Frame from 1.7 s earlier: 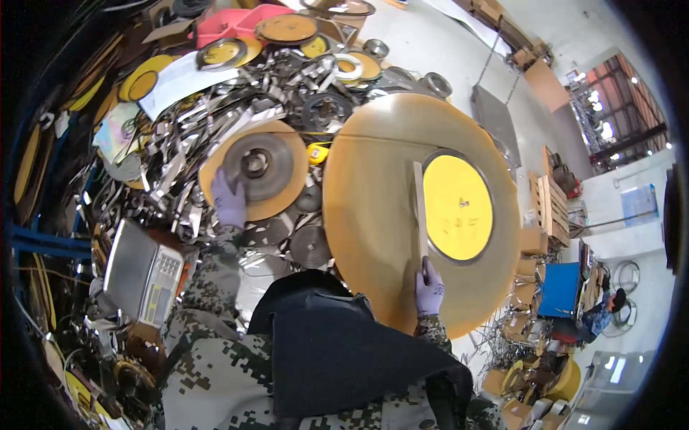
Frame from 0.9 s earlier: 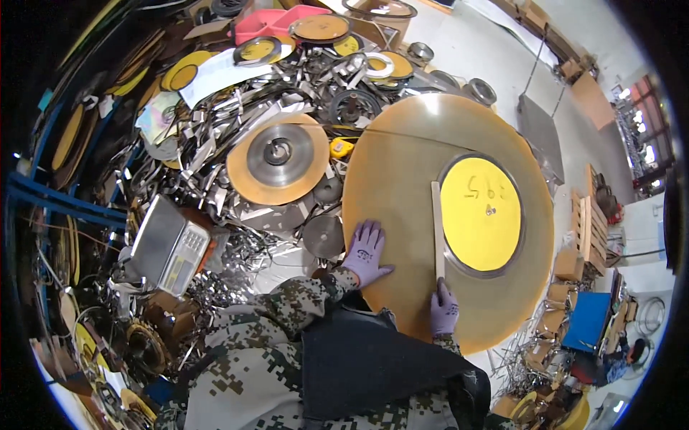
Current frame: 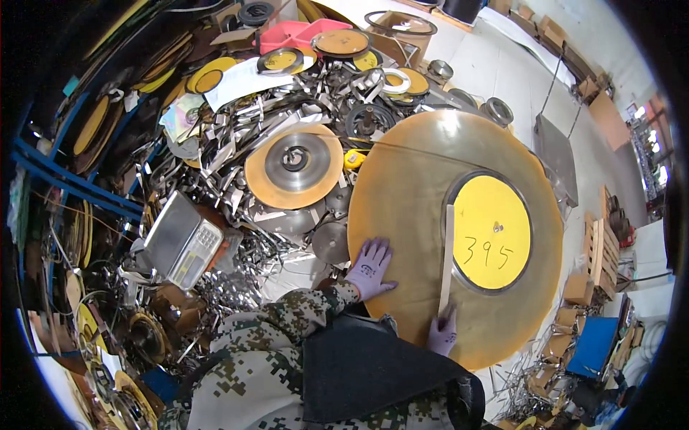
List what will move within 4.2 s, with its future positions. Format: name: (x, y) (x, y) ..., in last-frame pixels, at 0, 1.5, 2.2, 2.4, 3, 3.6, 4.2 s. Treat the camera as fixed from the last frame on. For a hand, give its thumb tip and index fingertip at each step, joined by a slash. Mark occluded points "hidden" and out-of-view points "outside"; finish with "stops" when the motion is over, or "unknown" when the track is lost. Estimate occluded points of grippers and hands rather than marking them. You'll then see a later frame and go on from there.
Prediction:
long flat metal bar: (448, 263) (464, 267) (456, 263) (456, 263) (447, 264) (530, 327) (540, 148)
small round steel disc: (333, 242) (330, 226) (414, 247) (414, 247) (416, 245) stops
thin dark flexible strip: hidden hidden hidden hidden hidden (397, 265) (403, 195)
left hand: (394, 282)/(388, 248) (320, 217)/(326, 226) (409, 268)/(414, 251) (410, 272)/(415, 249) (424, 273)/(432, 238) (311, 261)/(300, 234) (357, 286)/(357, 260)
right hand: (437, 319)/(451, 305) (436, 312)/(451, 308) (430, 312)/(446, 306) (431, 312)/(446, 305) (423, 316)/(439, 309) (466, 299)/(461, 294) (471, 162)/(477, 158)

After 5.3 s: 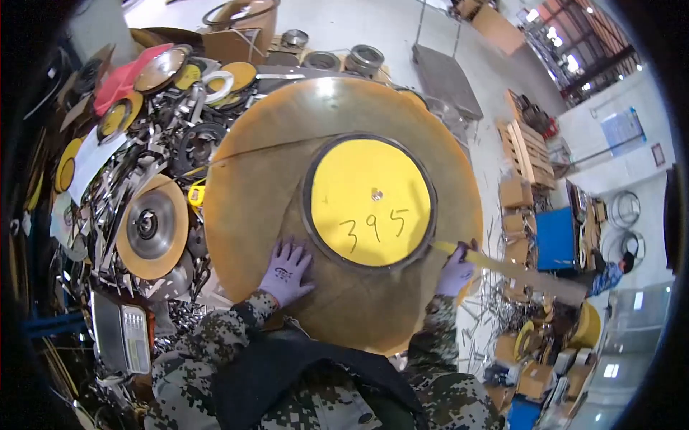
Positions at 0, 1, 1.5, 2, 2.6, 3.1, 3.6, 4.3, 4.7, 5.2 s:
long flat metal bar: (511, 271) (429, 296) (431, 298) (424, 291) (420, 290) (416, 292) (409, 293) (340, 230) (311, 221) (325, 193)
thin dark flexible strip: (293, 204) (269, 221) (279, 219) (278, 213) (179, 310) (236, 265) (235, 247) (240, 196) stops
left hand: (313, 286)/(308, 252) (189, 294)/(183, 285) (227, 280)/(224, 274) (230, 290)/(223, 279) (155, 312)/(158, 304) (203, 275)/(207, 268) (217, 265)/(216, 260) (225, 224)/(221, 219) (227, 216)/(223, 214) (229, 220)/(226, 218)
right hand: (463, 246)/(473, 241) (398, 318)/(398, 318) (392, 320)/(402, 318) (379, 321)/(386, 324) (379, 320)/(385, 322) (373, 318)/(382, 322) (364, 320)/(372, 325) (301, 284)/(324, 270) (296, 287)/(307, 270) (313, 257)/(324, 239)

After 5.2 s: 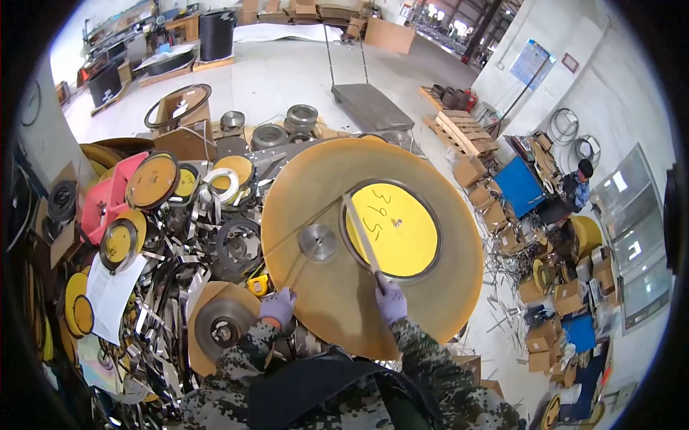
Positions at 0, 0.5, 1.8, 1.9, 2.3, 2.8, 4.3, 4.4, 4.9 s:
long flat metal bar: (363, 239) (371, 214) (369, 217) stops
thin dark flexible strip: (298, 267) (300, 265) (303, 269) (296, 268) (295, 270) (301, 275) (306, 286) stops
left hand: (295, 295)/(288, 296) (294, 293)/(288, 294) (295, 298)/(288, 297) (289, 298)/(282, 296) (284, 298)/(277, 297) (292, 303)/(284, 305) (294, 316)/(287, 315) stops
right hand: (377, 288)/(378, 271) (381, 251)/(381, 238) (383, 258)/(379, 240) (379, 256)/(374, 241) (378, 255)/(373, 242) (380, 258)/(375, 244) stops

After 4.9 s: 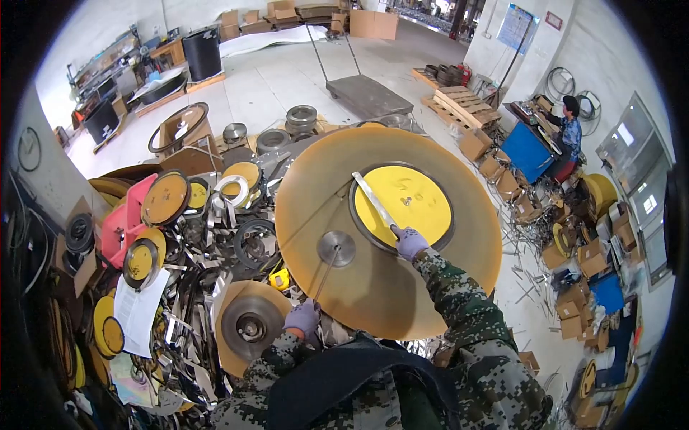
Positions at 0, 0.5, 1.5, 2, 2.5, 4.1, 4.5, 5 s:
long flat metal bar: (377, 203) (376, 202) (374, 204) (371, 202) (372, 203) (378, 203) (367, 251) (381, 308)
thin dark flexible strip: (324, 275) (324, 275) (325, 276) (319, 273) (311, 267) (319, 272) (321, 282) (333, 310)
left hand: (319, 305)/(311, 305) (319, 306)/(312, 305) (319, 304)/(311, 305) (316, 305)/(310, 304) (301, 296)/(293, 293) (316, 303)/(310, 303) (310, 313)/(306, 311) (322, 340)/(316, 339)
right hand: (397, 240)/(392, 227) (397, 239)/(391, 224) (395, 241)/(389, 227) (391, 238)/(383, 227) (387, 238)/(383, 228) (399, 240)/(394, 225) (399, 299)/(395, 281) (412, 359)/(406, 342)

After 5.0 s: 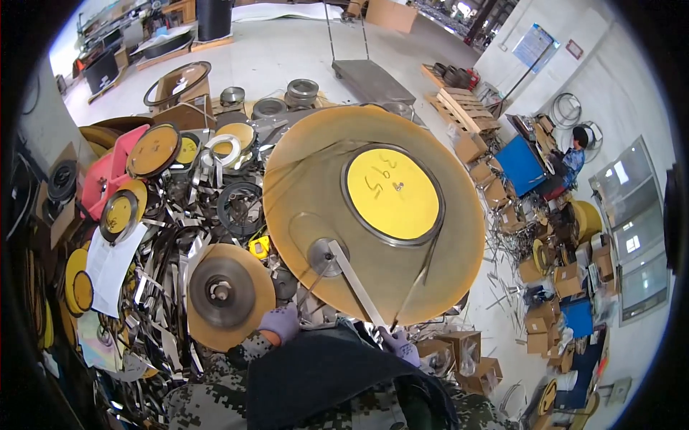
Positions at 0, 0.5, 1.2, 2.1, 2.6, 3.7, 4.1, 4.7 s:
long flat metal bar: (360, 290) (401, 281) (455, 144) (524, 278) (518, 239) (485, 215) (445, 193) (384, 146)
thin dark flexible strip: (311, 286) (322, 295) (321, 278) (312, 180) (284, 248) (293, 290) (302, 285) (307, 258)
left hand: (296, 316)/(290, 314) (302, 323)/(296, 322) (301, 317)/(294, 314) (264, 267)/(253, 263) (267, 281)/(259, 284) (275, 329)/(265, 327) (286, 323)/(276, 322) (293, 296)/(284, 294)
right hand: (383, 347)/(380, 328) (437, 336)/(434, 318) (419, 149)/(415, 148) (513, 282)/(516, 282) (532, 258)/(531, 236) (438, 238)/(434, 234) (392, 220)/(390, 216) (372, 140)/(375, 145)

